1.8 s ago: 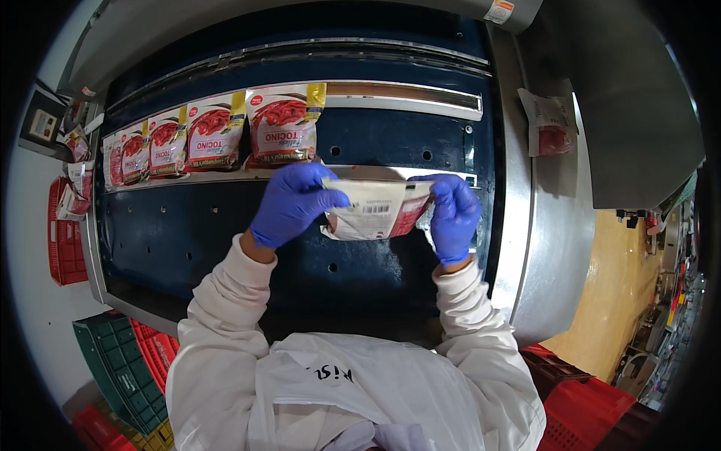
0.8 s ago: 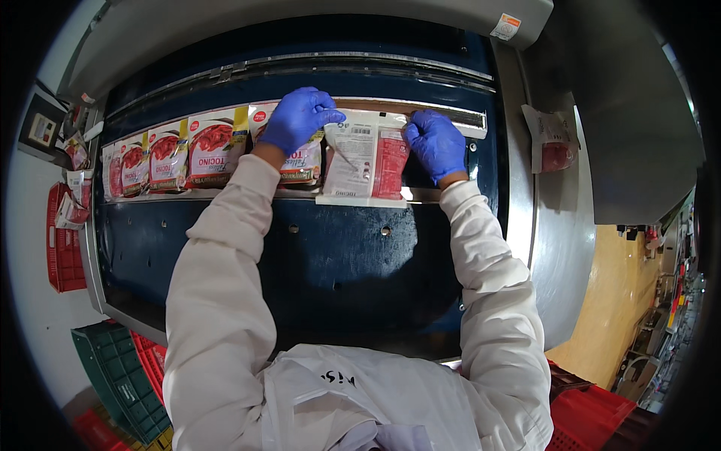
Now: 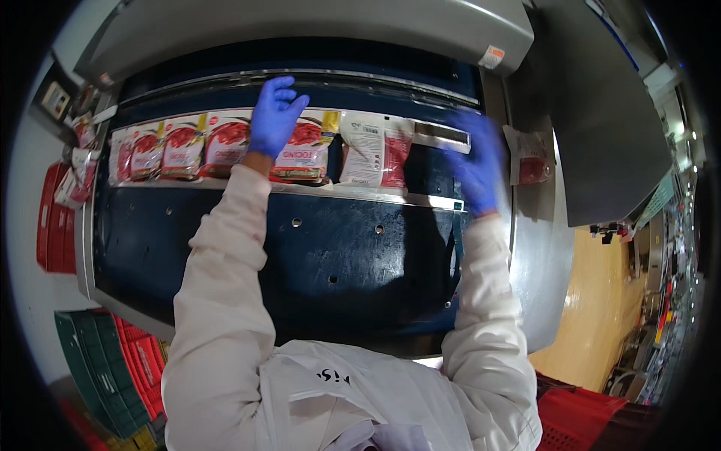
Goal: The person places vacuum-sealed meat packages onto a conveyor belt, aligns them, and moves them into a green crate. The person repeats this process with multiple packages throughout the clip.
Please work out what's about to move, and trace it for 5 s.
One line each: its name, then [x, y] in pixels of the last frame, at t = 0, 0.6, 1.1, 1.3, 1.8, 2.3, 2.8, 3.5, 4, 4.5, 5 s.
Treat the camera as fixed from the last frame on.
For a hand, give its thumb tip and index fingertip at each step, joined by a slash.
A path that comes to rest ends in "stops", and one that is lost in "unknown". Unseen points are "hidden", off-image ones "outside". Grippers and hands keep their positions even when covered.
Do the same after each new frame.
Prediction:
red and white tocino pouch: hidden hidden [84, 351] [84, 351] [81, 343] [88, 331] [74, 357] [98, 292] [231, 244] [184, 254] [135, 243]
red and white tocino pouch: hidden hidden hidden hidden hidden hidden [67, 338] [82, 250] [243, 202] stops
red and white tocino pouch: hidden hidden hidden hidden hidden hidden [86, 326] [141, 225] [272, 210] stops
red and white tocino pouch: hidden hidden hidden hidden hidden hidden hidden [147, 258] [316, 221] stops
red and white tocino pouch: hidden hidden hidden hidden hidden hidden hidden [158, 291] [340, 223] stops
left hand: [305, 103]/[293, 85] [175, 343]/[173, 339] [144, 413]/[132, 405] [101, 405]/[95, 401] [87, 344]/[79, 337] [87, 319]/[87, 320] [65, 336]/[71, 339] [88, 280]/[88, 276] [229, 241]/[225, 199] [199, 275]/[199, 248] [131, 232]/[133, 226]
right hand: [456, 150]/[468, 131] [596, 211]/[604, 221] [178, 258]/[175, 244] [110, 299]/[109, 290] [70, 330]/[73, 324] [95, 324]/[100, 312] [83, 327]/[87, 323] [134, 231]/[152, 235] [309, 239]/[348, 226] [200, 258]/[219, 237] [162, 234]/[164, 229]

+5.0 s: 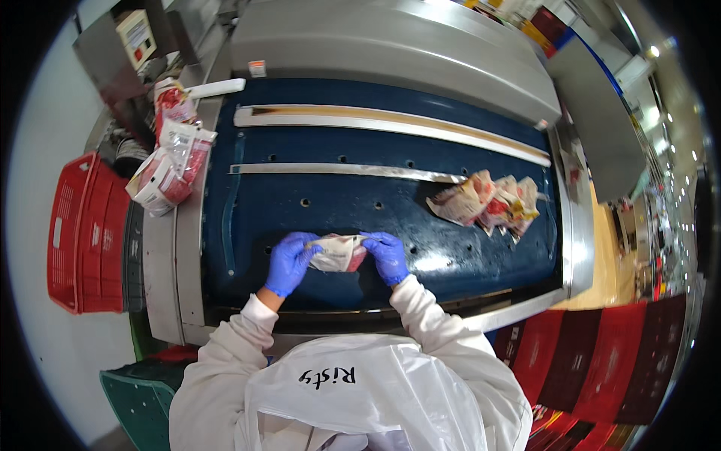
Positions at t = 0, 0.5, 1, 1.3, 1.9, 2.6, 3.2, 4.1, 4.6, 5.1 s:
red and white tocino pouch: [337, 253] [292, 183] [282, 138] stops
red and white tocino pouch: [462, 200] [462, 200] [462, 200] [462, 200] [462, 200] [367, 231] [356, 208] [341, 143] [343, 140] [353, 135]
left hand: [318, 242]/[318, 234] [264, 174]/[262, 167] [259, 117]/[255, 117] [288, 126]/[280, 102] [261, 146]/[252, 127] [369, 238]/[360, 217] [339, 186]/[334, 179] [323, 116]/[317, 109] [320, 113]/[315, 102] [324, 125]/[311, 115]
right hand: [363, 238]/[360, 233] [326, 176]/[324, 172] [305, 117]/[314, 117] [305, 117]/[317, 115] [441, 179]/[465, 169] [363, 273]/[348, 245] [376, 186]/[379, 179] [348, 125]/[359, 102] [330, 153]/[337, 117] [396, 176]/[404, 150]

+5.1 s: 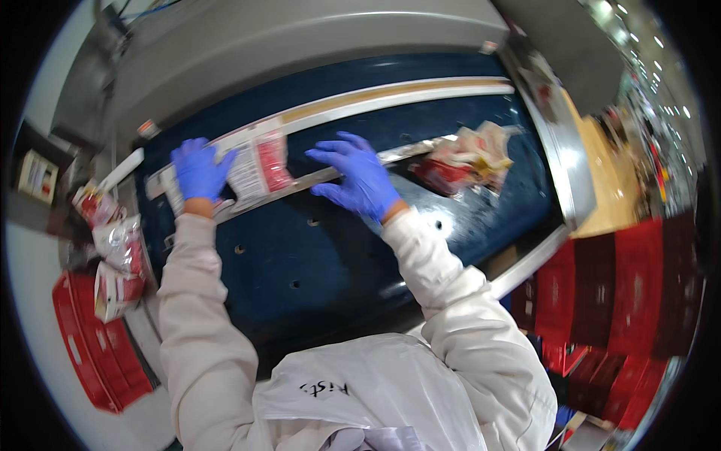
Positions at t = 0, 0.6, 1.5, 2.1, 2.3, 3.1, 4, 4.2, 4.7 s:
red and white tocino pouch: [448, 167] [393, 195] [369, 230] [322, 144] [316, 143] [326, 141] [335, 136] stops
red and white tocino pouch: [479, 159] [479, 159] [479, 159] [479, 159] [479, 159] [479, 159] [430, 218] [429, 204] [419, 164]
left hand: [235, 153]/[220, 148] [411, 223]/[380, 185] [337, 228]/[329, 221] [294, 120]/[280, 124] [292, 124]/[277, 125] [316, 127]/[300, 114] [437, 229]/[422, 202] [405, 214]/[396, 195] [382, 150]/[375, 148]
right hand: [323, 188]/[323, 152] [403, 228]/[414, 219] [385, 190]/[386, 186] [342, 109]/[351, 105] [317, 151]/[316, 109] [326, 150]/[322, 124] [453, 222]/[452, 217] [449, 195]/[444, 180] [441, 134]/[439, 133]

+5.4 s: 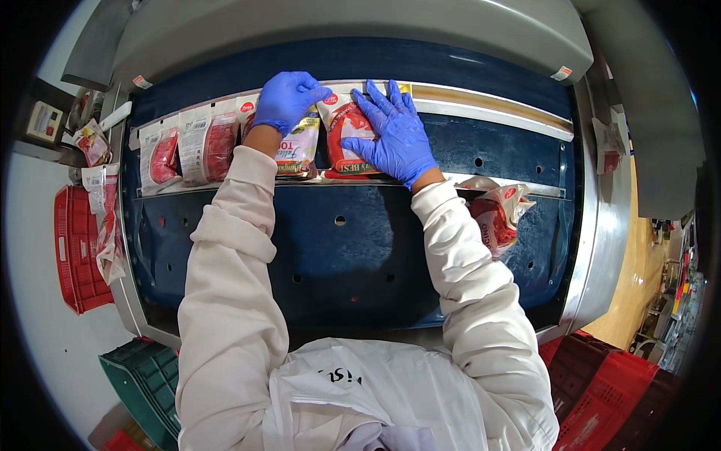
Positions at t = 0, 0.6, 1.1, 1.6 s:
red and white tocino pouch: [498, 218] [498, 218] [486, 228] [470, 283]
left hand: [329, 93]/[318, 93] [352, 95]/[342, 87] [419, 227]/[419, 206] [469, 260]/[475, 218]
right hand: [346, 139]/[359, 86] [344, 139]/[358, 95] [478, 206]/[495, 200] [482, 326]/[496, 292]

